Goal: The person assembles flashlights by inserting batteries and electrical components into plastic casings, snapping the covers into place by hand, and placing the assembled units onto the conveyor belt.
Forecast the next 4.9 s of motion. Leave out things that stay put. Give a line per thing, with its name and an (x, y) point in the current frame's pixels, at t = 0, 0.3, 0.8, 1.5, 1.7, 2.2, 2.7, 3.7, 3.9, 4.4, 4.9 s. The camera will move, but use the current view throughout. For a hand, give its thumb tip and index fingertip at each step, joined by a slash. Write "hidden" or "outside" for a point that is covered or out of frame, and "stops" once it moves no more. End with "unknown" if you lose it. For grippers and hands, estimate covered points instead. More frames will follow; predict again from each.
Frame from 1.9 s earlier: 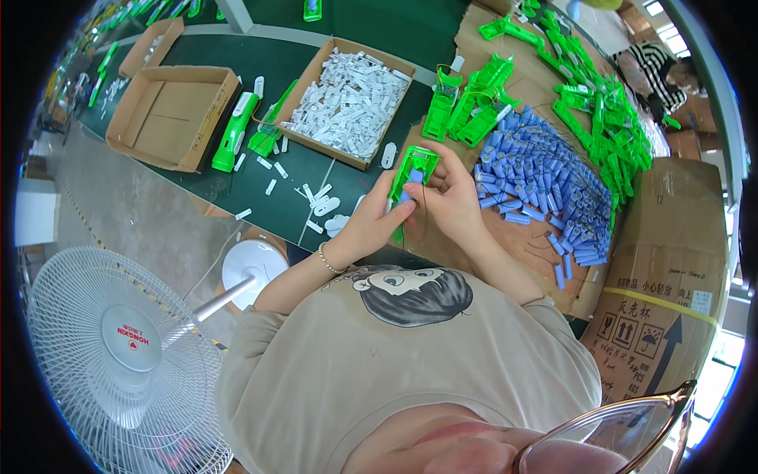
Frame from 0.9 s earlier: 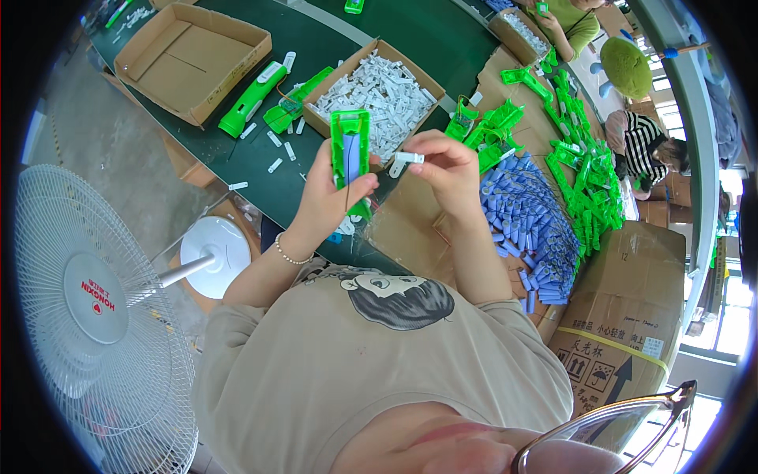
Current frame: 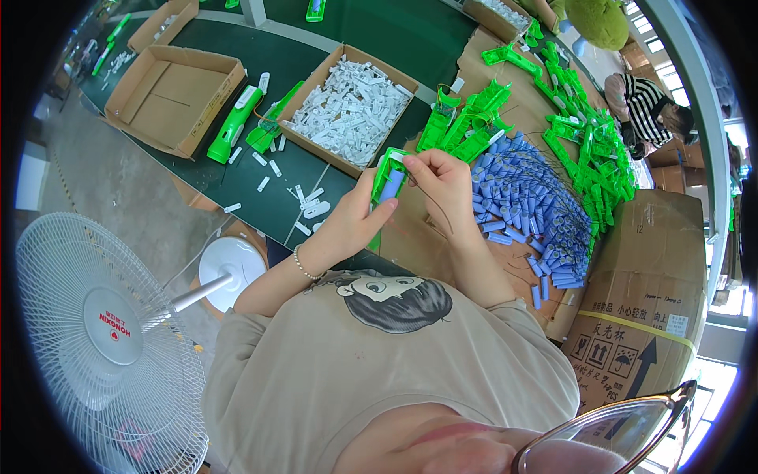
green flashlight casing: (387, 187) (419, 194) (446, 37) (463, 45) stops
blue battery with wire: (391, 186) (423, 188) (448, 37) (464, 45) stops
green flashlight casing: (438, 121) (438, 121) (438, 121) (438, 121) (435, 122) (429, 168) (384, 127) (430, 197) (428, 196) (434, 232) (431, 240)
white wired flip panel: (457, 85) (457, 85) (457, 85) (457, 85) (457, 85) (434, 142) (391, 248) (426, 150) (417, 149) (404, 189) (412, 206)
left hand: (393, 204)/(393, 175) (392, 214)/(397, 197) (296, 172)/(319, 154) (362, 191)/(371, 166) (377, 203)/(387, 178) (403, 201)/(396, 142) (355, 151)/(366, 109) (399, 211)/(410, 182) (406, 213)/(409, 178) (390, 193)/(396, 177) (403, 230)/(404, 168)
right hand: (407, 162)/(410, 173) (407, 175)/(405, 169) (443, 52)/(441, 55) (453, 138)/(426, 119) (441, 164)/(416, 139) (409, 197)/(427, 137) (381, 271)/(364, 207) (437, 177)/(436, 187) (427, 178)/(432, 169) (414, 219)/(408, 189) (425, 219)/(407, 185)

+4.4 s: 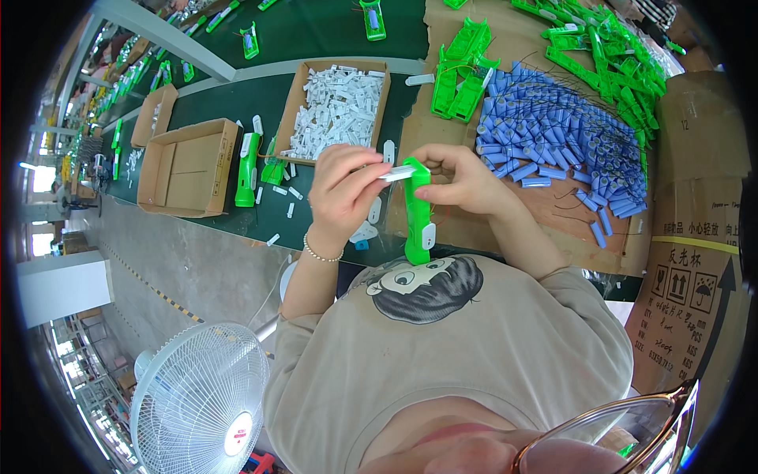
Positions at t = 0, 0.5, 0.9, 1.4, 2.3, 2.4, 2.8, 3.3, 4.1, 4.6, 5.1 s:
green flashlight casing: (418, 211) (411, 221) (407, 227) (401, 229) (398, 212) (398, 207) (399, 204) (402, 218) (396, 227) (406, 219) (415, 222)
white wired flip panel: (397, 173) (410, 186) (399, 193) (396, 197) (375, 166) (373, 159) (398, 154) (395, 176) (377, 164) (373, 131) (372, 125)
left hand: (387, 181)/(383, 166) (410, 213)/(395, 151) (406, 216)/(408, 166) (408, 224)/(404, 168) (376, 166)/(373, 151) (371, 160)/(369, 148) (391, 184)/(397, 152) (404, 212)/(402, 136) (375, 167)/(377, 136) (373, 136)/(383, 130) (383, 139)/(376, 103)
right hand: (420, 198)/(408, 169) (428, 195)/(402, 167) (416, 196)/(391, 177) (416, 199)/(388, 181) (407, 179)/(378, 159) (405, 176)/(375, 154) (424, 156)/(388, 141) (421, 171)/(381, 162) (406, 185)/(375, 173) (415, 161)/(372, 167) (417, 141)/(377, 165)

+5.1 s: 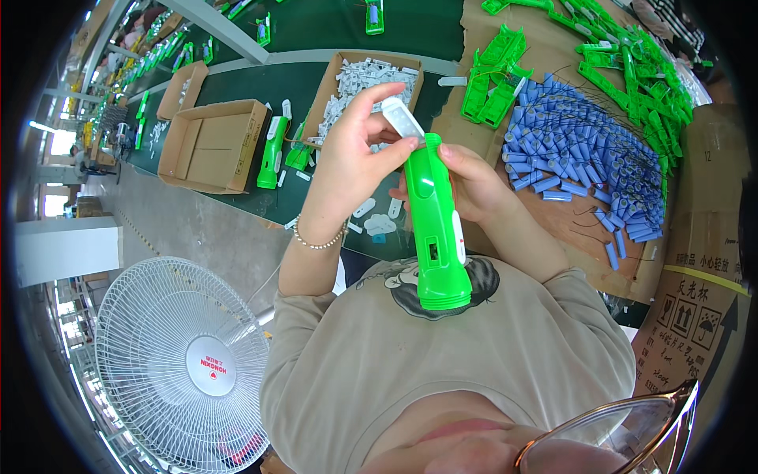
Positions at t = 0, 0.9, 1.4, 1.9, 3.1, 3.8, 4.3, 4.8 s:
green flashlight casing: (436, 222) (424, 224) (425, 174) (420, 169) (427, 150) (423, 159) (427, 162) (416, 168)
white wired flip panel: (403, 121) (426, 179) (433, 150) (433, 133) (440, 134) (427, 146) (443, 170) (444, 176)
left hand: (412, 136)/(408, 100) (440, 216)/(439, 132) (434, 195)/(426, 152) (431, 192)/(424, 152) (438, 187)/(412, 130) (421, 172)/(408, 113) (437, 185)/(430, 130) (438, 187)/(422, 141)
right hand: (446, 142)/(404, 161) (455, 174)/(412, 163) (432, 182)/(443, 103) (427, 166)/(450, 98) (434, 164)/(438, 111) (430, 178)/(432, 120) (439, 161)/(433, 177) (446, 168)/(440, 197)

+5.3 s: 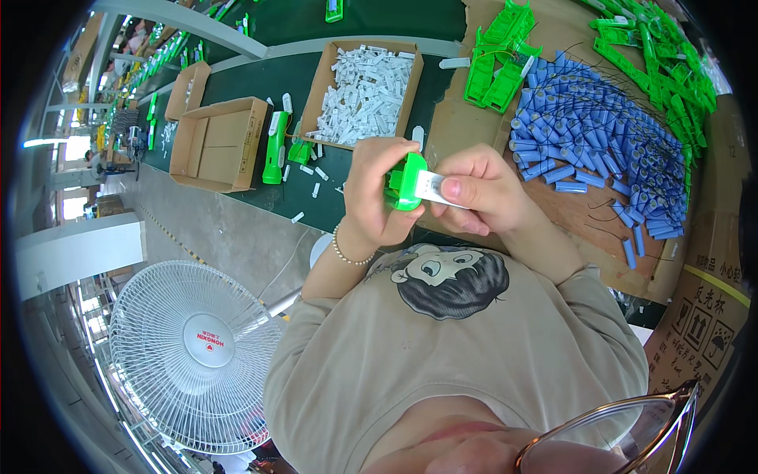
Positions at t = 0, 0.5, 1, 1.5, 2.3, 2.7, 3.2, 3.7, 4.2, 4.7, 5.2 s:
green flashlight casing: (405, 182) (419, 165) (433, 180) (421, 173) (416, 174) (366, 156) (264, 110) (281, 129) (281, 129) (289, 118) (297, 117)
white wired flip panel: (439, 190) (449, 173) (428, 161) (414, 160) (411, 166) (344, 147) (284, 89) hidden hidden hidden hidden
bunch of green flashlight casings: (276, 147) (276, 147) (276, 147) (276, 147) (276, 147) (276, 147) (276, 147) (276, 147) (276, 147) (276, 147) (298, 123)
green flashlight casing: (506, 84) (506, 84) (506, 84) (506, 84) (506, 84) (506, 84) (506, 84) (506, 84) (507, 87) (484, 76) (563, 130)
left hand: (425, 203)/(410, 142) (439, 197)/(424, 131) (407, 187)/(427, 122) (373, 181)/(399, 111) (403, 190)/(408, 131) (352, 148)/(344, 106) (274, 128)/(253, 113) (341, 156)/(329, 127) (389, 176)/(387, 154) (314, 140)/(279, 118) (312, 134)/(292, 109)
right hand: (449, 181)/(442, 218) (456, 163)/(447, 200) (419, 174)/(452, 141) (430, 192)/(408, 143) (418, 184)/(410, 142) (417, 184)/(407, 148) (436, 140)/(432, 115) (550, 86)/(553, 65) (511, 95)/(499, 85) (513, 82)/(513, 54) (622, 120)/(606, 87)

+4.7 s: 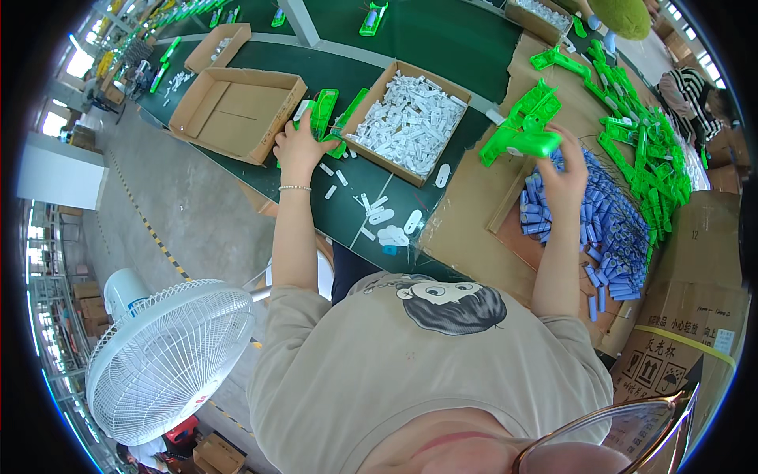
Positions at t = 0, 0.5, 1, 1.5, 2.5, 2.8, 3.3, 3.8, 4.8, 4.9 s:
green flashlight casing: (322, 114) (328, 116) (271, 84) (206, 92) (262, 109) stops
bunch of green flashlight casings: (304, 118) (338, 122) (291, 94) (223, 95) (268, 111) stops
green flashlight casing: (527, 142) (584, 199) (562, 192) (563, 191) (444, 130) (439, 119) (459, 153) (485, 176) (486, 196) (484, 196)
white wired flip panel: hidden hidden hidden hidden (458, 235) (484, 231) (533, 225) (508, 180) (498, 165) (502, 168)
left hand: (334, 144)/(308, 111) (334, 138)/(322, 107) (290, 105)/(268, 78) (229, 91)/(219, 84) (446, 157)/(463, 131) (439, 155)/(439, 128) (453, 178)/(461, 159) (470, 209)/(477, 181) (476, 198)/(490, 201) (478, 203)/(488, 197)
right hand: (543, 154)/(551, 132) (622, 200)/(617, 176) (593, 187)/(595, 168) (590, 186)/(593, 169) (461, 213)/(448, 167) (478, 214)/(478, 173) (533, 222)/(516, 208) (508, 200)/(499, 217) (504, 182)/(516, 156) (498, 188)/(505, 165)

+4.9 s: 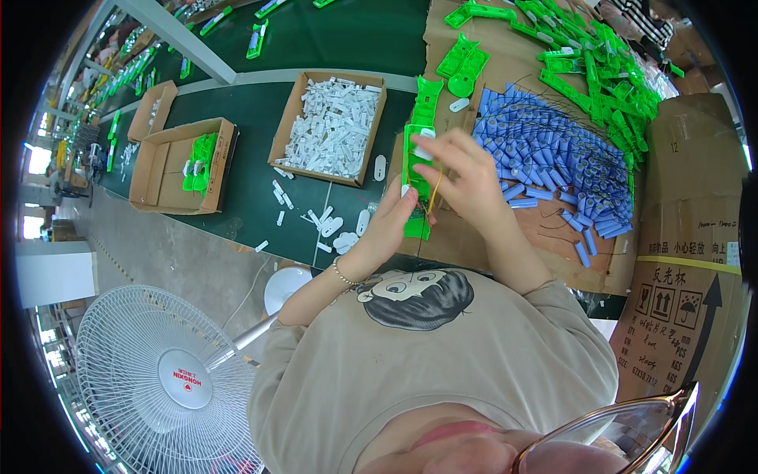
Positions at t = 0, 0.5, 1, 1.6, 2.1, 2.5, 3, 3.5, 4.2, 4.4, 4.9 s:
green flashlight casing: (417, 178) (418, 179) (415, 177) (421, 173) (425, 186) (428, 216) (415, 213) (395, 165) (376, 183) (393, 189) (395, 194)
white wired flip panel: (424, 143) (433, 137) (425, 134) (418, 132) (413, 135) (422, 178) (410, 169) hidden hidden hidden hidden
left hand: (413, 186)/(427, 176) (415, 191)/(429, 179) (416, 193)/(427, 177) (429, 207)/(414, 167) (421, 206)/(407, 166) (409, 209)/(412, 190) (420, 203)/(404, 150) (403, 195)/(389, 153) (384, 194)/(379, 164) (398, 202)/(396, 168) (404, 213)/(399, 173)
right hand: (427, 166)/(425, 140) (443, 151)/(445, 139) (440, 151)/(441, 141) (446, 147)/(442, 123) (430, 163)/(425, 129) (444, 182)/(413, 157) (420, 179)/(398, 161) (413, 176)/(413, 175) (517, 203)/(516, 195) (532, 215)/(530, 202) (524, 221)/(524, 211)

